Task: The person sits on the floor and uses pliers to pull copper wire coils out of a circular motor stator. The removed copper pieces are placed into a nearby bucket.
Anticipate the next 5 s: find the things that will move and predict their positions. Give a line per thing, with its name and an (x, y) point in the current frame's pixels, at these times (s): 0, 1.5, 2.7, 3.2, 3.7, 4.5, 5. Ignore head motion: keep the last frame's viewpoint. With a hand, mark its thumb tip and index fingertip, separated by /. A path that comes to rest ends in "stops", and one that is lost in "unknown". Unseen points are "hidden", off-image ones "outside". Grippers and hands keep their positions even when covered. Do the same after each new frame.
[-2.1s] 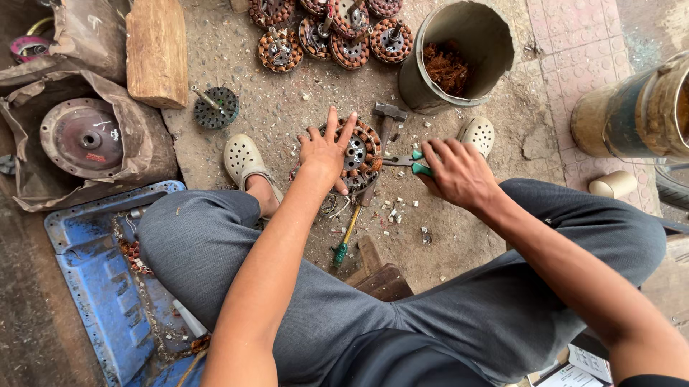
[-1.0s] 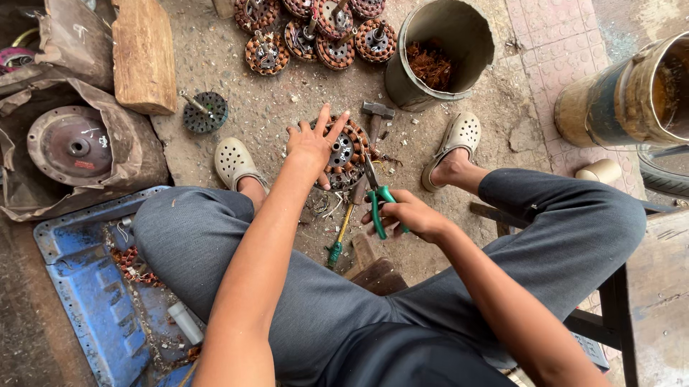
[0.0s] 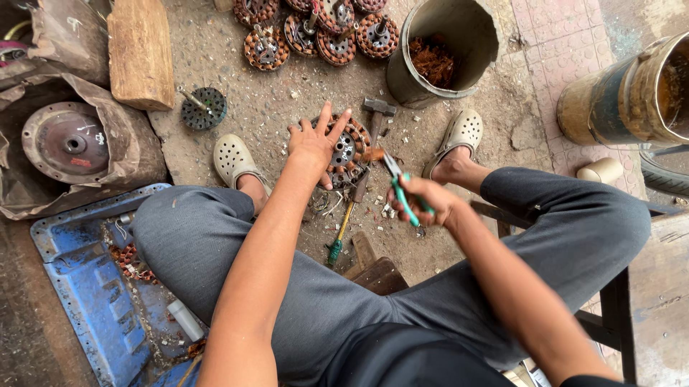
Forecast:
green-handled pliers: (399, 185) (463, 190) (418, 174) (404, 146) (389, 207) (414, 147) (405, 212)
large round motor stator with copper coils: (338, 149) (351, 136) stops
copper wire coil piece: (372, 156) (445, 138) hidden hidden hidden hidden hidden
left hand: (327, 191)/(348, 107) (436, 145)/(437, 133) (335, 95)/(323, 98) (339, 103)/(323, 107) stops
right hand: (396, 175)/(390, 198) (485, 197)/(425, 197) (418, 191)/(419, 166) (422, 159)/(411, 128) (409, 210)/(383, 198) (429, 161)/(401, 133) (406, 216)/(400, 208)

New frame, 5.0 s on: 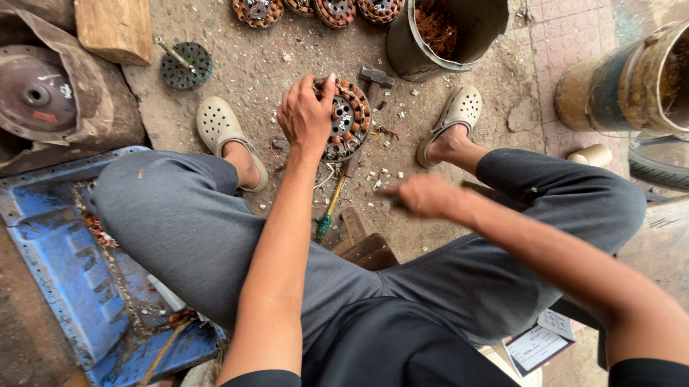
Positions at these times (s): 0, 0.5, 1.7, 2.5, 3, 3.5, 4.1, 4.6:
green-handled pliers: (394, 199) (415, 135) (402, 143) (399, 142) (394, 148) (407, 160) (411, 145) (398, 131)
right hand: (395, 204)/(389, 194) (430, 154)/(408, 118) (395, 157)/(396, 121) (395, 158)/(390, 122) (385, 161)/(384, 132) (407, 172)/(403, 148) (410, 161)/(407, 128) (395, 134)/(383, 113)

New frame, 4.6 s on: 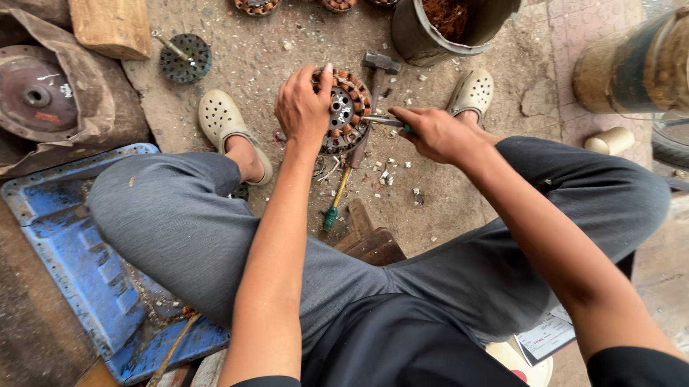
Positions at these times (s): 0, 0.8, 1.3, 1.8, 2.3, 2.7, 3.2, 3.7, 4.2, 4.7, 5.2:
green-handled pliers: (399, 125) (390, 148) (384, 145) (384, 162) (429, 164) (526, 70) (420, 168) (403, 149) (399, 123) (387, 122) (397, 157)
copper wire coil piece: (364, 119) (364, 120) (365, 120) (366, 125) (418, 128) (582, 14) hidden hidden hidden hidden hidden
left hand: (329, 67)/(317, 70) (330, 64)/(317, 67) (337, 67)/(321, 67) (338, 67)/(322, 70) (338, 67)/(321, 68) (338, 65)/(322, 66) (342, 65)/(326, 66) (352, 81)/(331, 71) (337, 68)/(298, 63) (342, 73)/(311, 65) (343, 72)/(313, 65)
right hand: (397, 127)/(384, 105) (381, 149)/(387, 166) (377, 158)/(383, 149) (371, 155)/(369, 171) (415, 183)/(414, 186) (502, 84)/(504, 74) (415, 161)/(413, 161) (400, 167)/(394, 143) (413, 130)/(398, 97) (402, 119)/(389, 96) (389, 156)/(379, 170)

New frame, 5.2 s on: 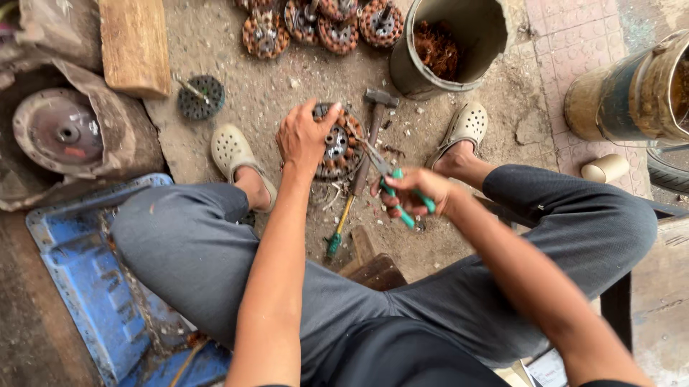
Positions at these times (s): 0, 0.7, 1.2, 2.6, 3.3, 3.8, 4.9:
green-handled pliers: (391, 181) (389, 173) (394, 150) (413, 146) (396, 160) (385, 203) (408, 214)
large round motor stator with copper coils: (331, 141) (330, 139) (330, 139) (335, 142) (335, 142) (340, 152) (339, 153)
copper wire coil piece: (358, 147) (360, 153) (360, 153) (360, 153) (360, 153) (369, 166) (402, 182)
left hand: (340, 106)/(313, 100) (339, 105)/(316, 101) (339, 105)/(316, 103) (343, 106)/(319, 102) (347, 109)/(325, 111) (367, 131)/(343, 111) (368, 131)/(346, 111)
right hand: (383, 180)/(374, 193) (388, 194)/(390, 163) (408, 161)/(404, 136) (422, 157)/(418, 118) (388, 170)/(400, 179) (397, 188)/(375, 203) (404, 214)/(385, 203)

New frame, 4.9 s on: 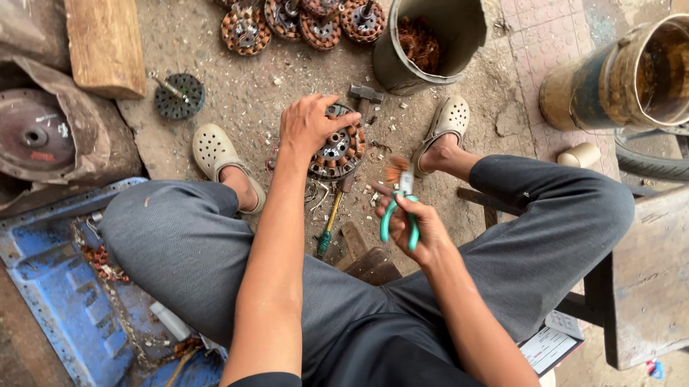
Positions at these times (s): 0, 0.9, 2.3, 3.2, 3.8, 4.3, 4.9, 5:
green-handled pliers: (403, 201) (405, 158) (383, 142) (404, 170) (381, 157) (400, 174) (389, 161) (389, 153)
large round motor stator with copper coils: (331, 141) (331, 136) (321, 126) stops
left hand: (360, 117)/(336, 97) (357, 107)/(333, 89) (304, 87)/(283, 93) (311, 88)/(289, 91) stops
right hand: (399, 201)/(378, 190) (397, 167)/(400, 168) (409, 152)/(399, 137) (410, 186)/(409, 158) (376, 169)/(379, 174) (408, 190)/(402, 171) (393, 172)/(390, 156) (394, 163)/(392, 153)

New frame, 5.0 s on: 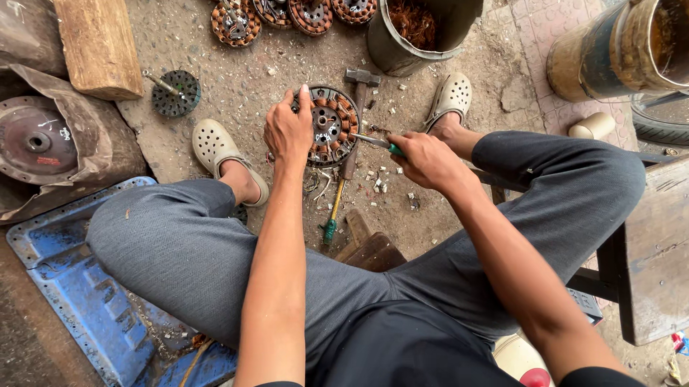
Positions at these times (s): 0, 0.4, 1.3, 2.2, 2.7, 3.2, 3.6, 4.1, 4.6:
green-handled pliers: (389, 145) (384, 152) (371, 172) (366, 169) (362, 168) (368, 154) (377, 139) (372, 152) (375, 160)
copper wire coil piece: hidden (346, 142) (346, 142) (346, 142) (343, 146) (342, 142) (345, 141) (347, 137) (364, 121)
right hand: (394, 156)/(391, 146) (388, 159)/(393, 158) (364, 173)/(364, 196) (362, 165)/(363, 188) (366, 185)/(377, 184) (375, 160)/(381, 130) (395, 131)/(388, 113) (389, 175)/(389, 162) (390, 170)/(373, 170)

